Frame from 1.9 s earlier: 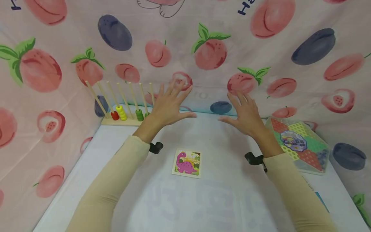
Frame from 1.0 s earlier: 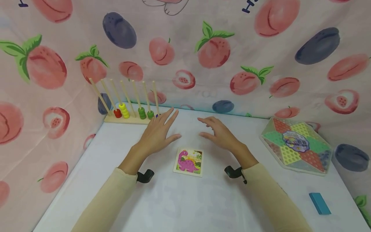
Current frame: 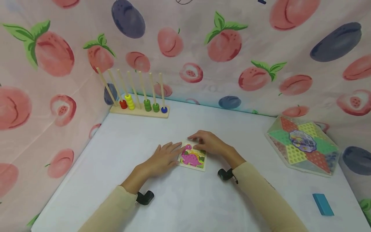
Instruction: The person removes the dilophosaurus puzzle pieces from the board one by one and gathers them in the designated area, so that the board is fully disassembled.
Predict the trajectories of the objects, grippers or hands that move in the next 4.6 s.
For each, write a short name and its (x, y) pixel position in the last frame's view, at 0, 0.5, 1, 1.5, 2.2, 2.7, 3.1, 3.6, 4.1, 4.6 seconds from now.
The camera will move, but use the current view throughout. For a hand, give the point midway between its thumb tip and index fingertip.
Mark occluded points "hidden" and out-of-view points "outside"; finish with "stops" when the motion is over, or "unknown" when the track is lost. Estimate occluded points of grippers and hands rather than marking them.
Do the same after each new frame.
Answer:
puzzle piece with pink dinosaur head: (187, 147) (187, 147) (187, 147) (187, 148) (188, 146) (189, 145) (199, 137) (220, 132) (223, 138) (225, 140)
right hand: (191, 144) (189, 145) (189, 145) (189, 144) (188, 147) (189, 144) (199, 132) (218, 131) (223, 137) (224, 139)

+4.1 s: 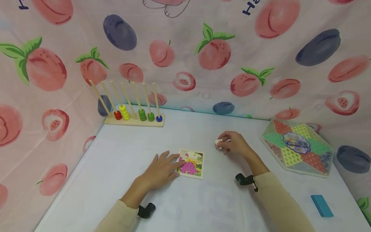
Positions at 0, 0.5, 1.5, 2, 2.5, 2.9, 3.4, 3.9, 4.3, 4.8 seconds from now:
right hand: (218, 142) (220, 144) (203, 147) (191, 154) stops

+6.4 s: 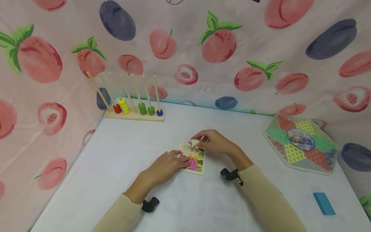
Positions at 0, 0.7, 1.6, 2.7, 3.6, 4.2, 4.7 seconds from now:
cream puzzle piece with pink tab: (194, 142) (233, 128) (237, 143) stops
right hand: (195, 143) (233, 126) (240, 142) (240, 144) (239, 144) (222, 135) (202, 152)

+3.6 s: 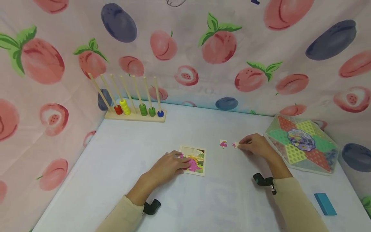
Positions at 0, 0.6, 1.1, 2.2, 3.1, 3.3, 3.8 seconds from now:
right hand: (240, 145) (222, 135) (202, 152) (199, 157) (199, 156) stops

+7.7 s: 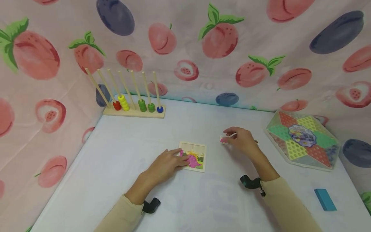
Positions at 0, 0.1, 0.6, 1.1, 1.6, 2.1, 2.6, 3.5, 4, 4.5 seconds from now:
left hand: (187, 165) (187, 164) (187, 164) (183, 164) (182, 169) stops
right hand: (225, 136) (217, 137) (193, 149) (189, 152) stops

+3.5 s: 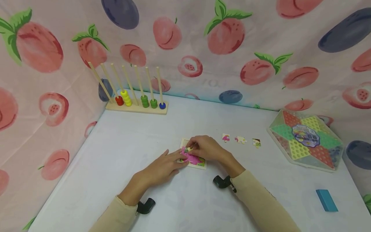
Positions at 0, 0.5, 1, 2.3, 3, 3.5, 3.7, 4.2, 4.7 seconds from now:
puzzle piece with pink dinosaur neck: (186, 150) (186, 150) (186, 150) (224, 137) (225, 150) stops
right hand: (189, 151) (189, 151) (190, 149) (228, 137) (229, 150) (229, 149) (229, 150) (229, 149) (223, 141)

